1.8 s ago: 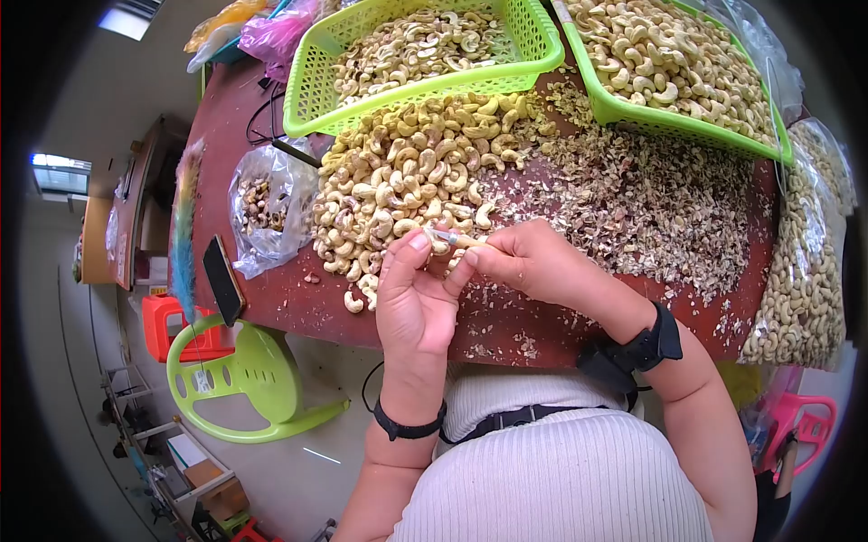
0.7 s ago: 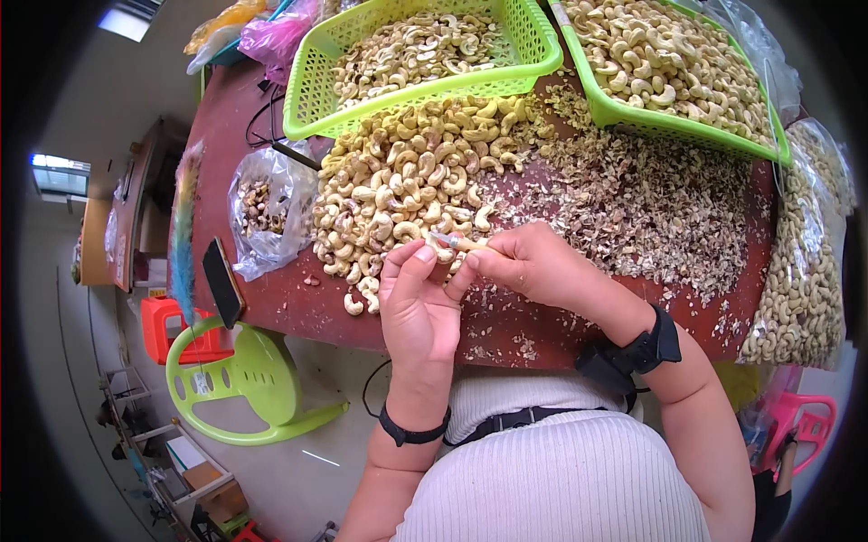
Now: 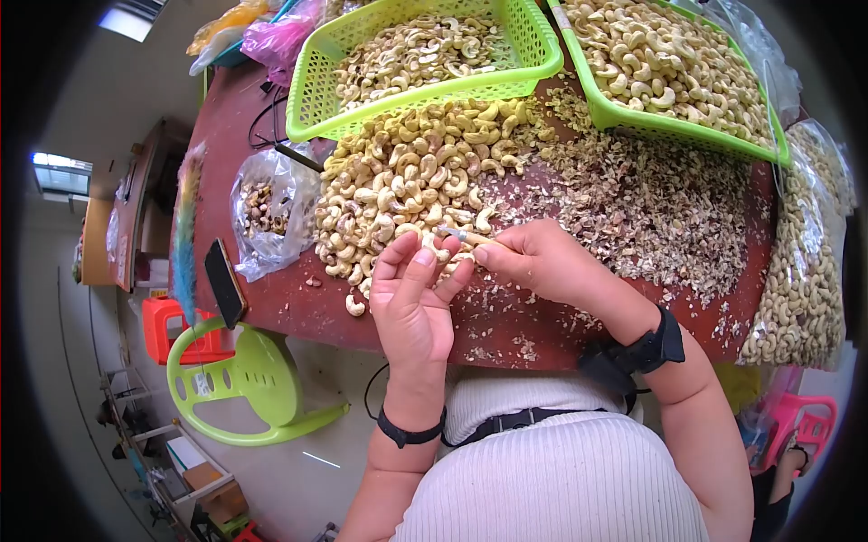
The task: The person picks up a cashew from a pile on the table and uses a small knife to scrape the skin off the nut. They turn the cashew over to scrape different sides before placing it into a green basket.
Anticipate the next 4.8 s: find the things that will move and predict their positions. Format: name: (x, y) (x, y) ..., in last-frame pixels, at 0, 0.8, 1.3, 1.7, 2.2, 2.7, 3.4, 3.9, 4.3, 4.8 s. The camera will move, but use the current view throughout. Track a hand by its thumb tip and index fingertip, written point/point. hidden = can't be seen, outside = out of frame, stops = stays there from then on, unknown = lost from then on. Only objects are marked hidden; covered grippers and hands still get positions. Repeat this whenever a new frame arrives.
small wooden-handled knife: (469, 237) (472, 243) (477, 229) (471, 241) (465, 253) (459, 257) (460, 253) (461, 260) stops
whole cashew nut: (435, 248) (433, 259) (434, 242) (409, 251) (414, 240) (412, 239) (420, 247) (418, 247) (425, 245) (426, 249)
left hand: (429, 256)/(419, 239) (428, 269)/(422, 244) (422, 264)/(418, 232) (404, 256)/(402, 225) (413, 260)/(408, 226) (412, 260)/(404, 226) (419, 263)/(410, 242) (418, 263)/(408, 234) (423, 261)/(417, 240) (426, 265)/(419, 238)
right hand: (478, 254)/(503, 277) (480, 257)/(504, 285) (487, 248)/(511, 277) (476, 257)/(505, 283) (469, 268)/(498, 290) (465, 275)/(494, 287) (465, 270)/(488, 280) (469, 276)/(489, 283) stops

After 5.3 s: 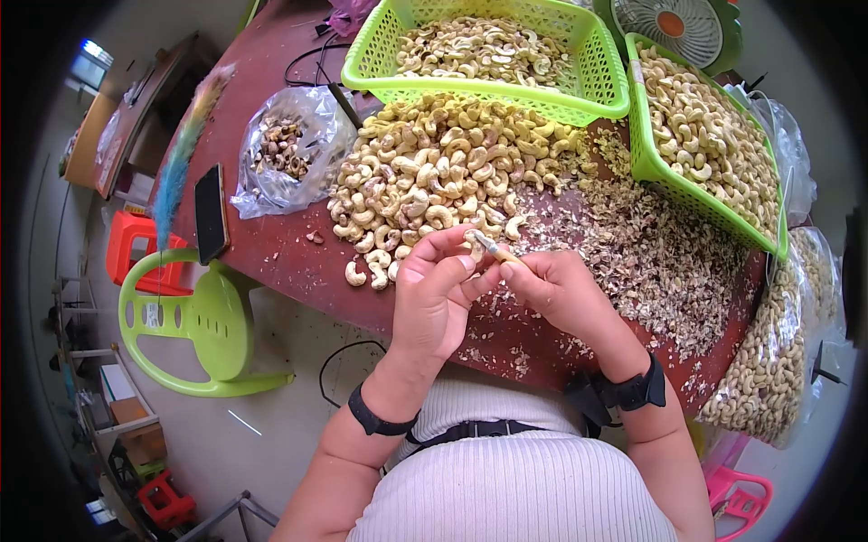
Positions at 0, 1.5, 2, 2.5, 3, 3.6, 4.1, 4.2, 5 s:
whole cashew nut: (475, 244) (483, 252) (473, 222) (472, 224) (475, 234) stops
left hand: (468, 257)/(466, 229) (473, 259)/(474, 232) (469, 238)/(464, 208) (468, 243)/(461, 213) (470, 251)/(466, 223) (476, 241)/(478, 212) stops

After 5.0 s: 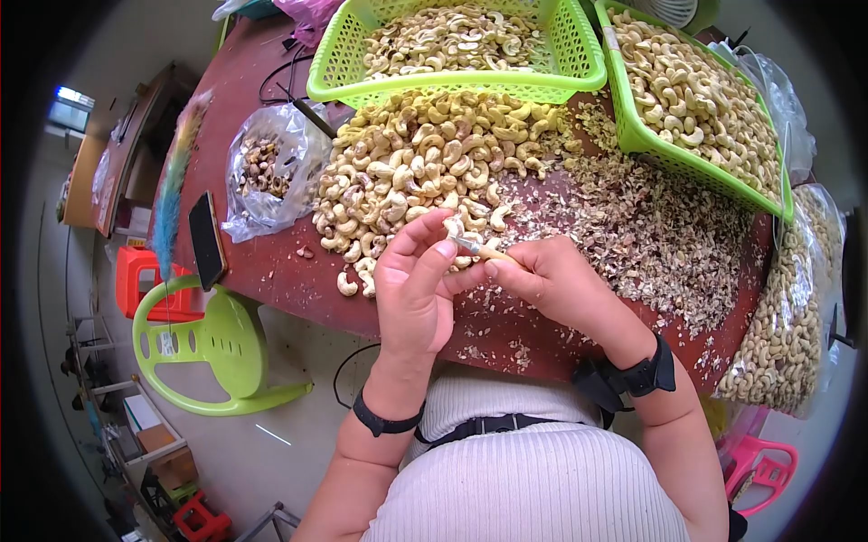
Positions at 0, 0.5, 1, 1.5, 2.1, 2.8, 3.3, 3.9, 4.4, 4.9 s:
small wooden-handled knife: (486, 252) (491, 241) (490, 247) (492, 242) (488, 248) (500, 235) (494, 238) (489, 246) (506, 222) (490, 249)
right hand: (492, 268)/(517, 288) (499, 261)/(507, 280) (494, 263)/(520, 289) (497, 262)/(515, 284) (493, 268)/(517, 293) (506, 252)/(522, 282) (500, 257)/(517, 281) (497, 265)/(517, 284) (513, 244)/(531, 270) (496, 268)/(524, 289)

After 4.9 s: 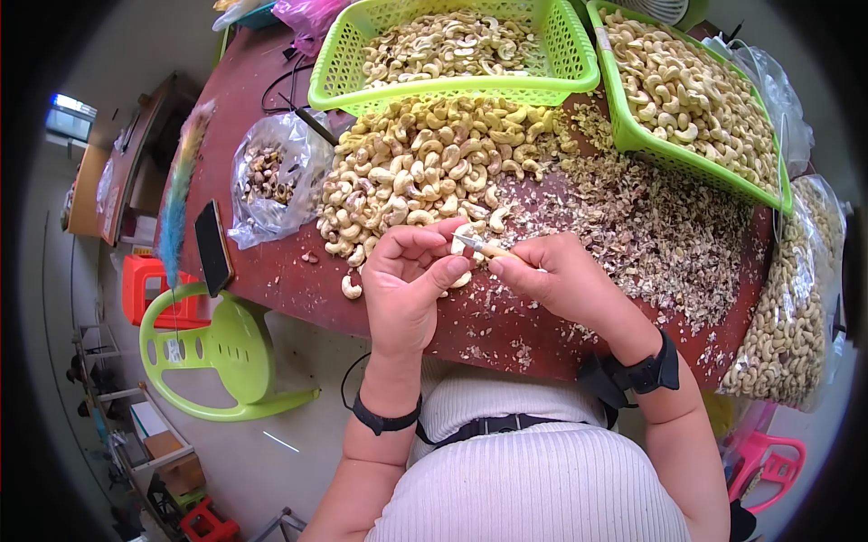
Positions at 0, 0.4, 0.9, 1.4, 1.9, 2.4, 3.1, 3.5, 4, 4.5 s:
small wooden-handled knife: (488, 249) (487, 252) (489, 255) (495, 242) (488, 251) (488, 249) (514, 217) (563, 203) (581, 190) (558, 205)
whole cashew nut: (461, 238) (457, 240) (461, 244) (459, 238) (457, 239) (455, 245) (448, 249) (485, 302) hidden hidden
left hand: (461, 263)/(441, 235) (455, 263)/(431, 218) (461, 258)/(433, 229) (440, 243)/(448, 225) (451, 245)/(449, 222) (449, 252)/(451, 233) (431, 247)/(439, 222) (487, 313)/(500, 297) (520, 130)/(518, 108) (515, 218)/(519, 205)
right hand: (494, 268)/(522, 288) (492, 270)/(522, 291) (493, 270)/(521, 288) (503, 258)/(524, 278) (494, 268)/(522, 288) (501, 258)/(525, 279) (520, 234)/(545, 269) (565, 220)/(584, 252) (586, 207)/(598, 242) (563, 221)/(577, 253)

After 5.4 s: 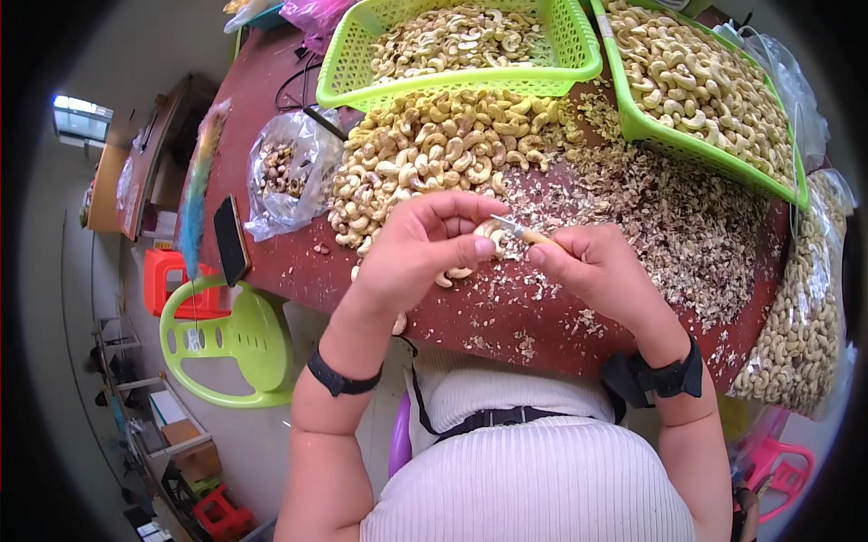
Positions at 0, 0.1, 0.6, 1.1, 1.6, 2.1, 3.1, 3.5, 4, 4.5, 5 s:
small wooden-handled knife: (528, 234) (529, 233) (530, 234) (509, 227) (516, 224) (505, 223) (505, 223) (500, 231) stops
pale cashew nut: (486, 232) (451, 184) hidden hidden hidden hidden hidden hidden hidden hidden hidden
cashew nut with skin patches: (399, 324) (399, 324) (398, 314) (390, 251) (479, 210) (472, 212) (471, 207) (462, 208) stops
left hand: (492, 244)/(498, 202) (454, 200)/(459, 169) (397, 334)/(411, 313) (395, 274)/(396, 226) (485, 230)/(488, 181) (483, 227)/(478, 194) (460, 223)/(457, 197) (461, 226)/(454, 192) stops
right hand: (537, 253)/(557, 277) (537, 253)/(559, 278) (535, 247)/(559, 277) (511, 246)/(534, 270) (526, 243)/(551, 268) (512, 240)/(538, 263) (514, 243)/(540, 270) (508, 250)/(531, 273) stops

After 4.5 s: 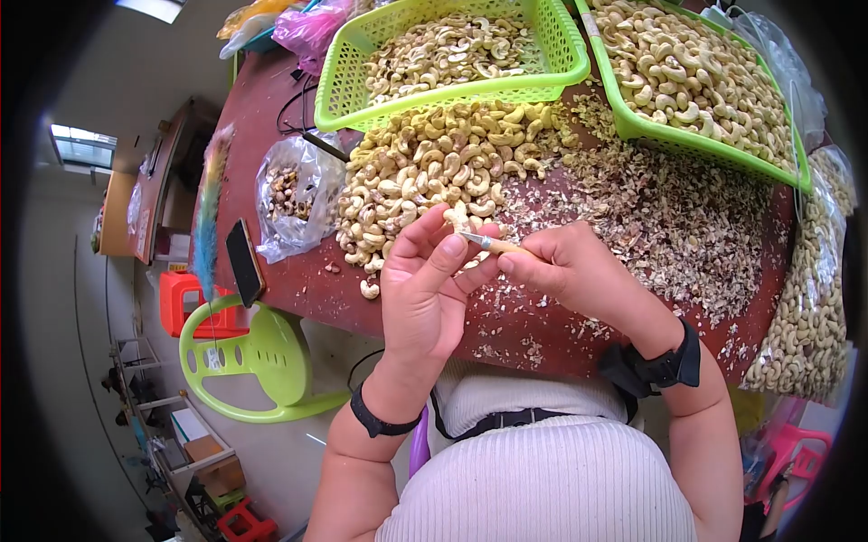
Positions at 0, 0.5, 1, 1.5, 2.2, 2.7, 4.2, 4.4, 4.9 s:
cashew nut with skin patches: (457, 221) (458, 223) (464, 228) (469, 240) (468, 234) (465, 234) (465, 229) stops
left hand: (457, 243)/(446, 209) (455, 243)/(447, 210) (459, 245)/(458, 211) (456, 250)/(461, 218) (455, 249)/(455, 236) (457, 250)/(457, 212) (458, 244)/(459, 214) (456, 241)/(459, 215) (460, 246)/(449, 223)

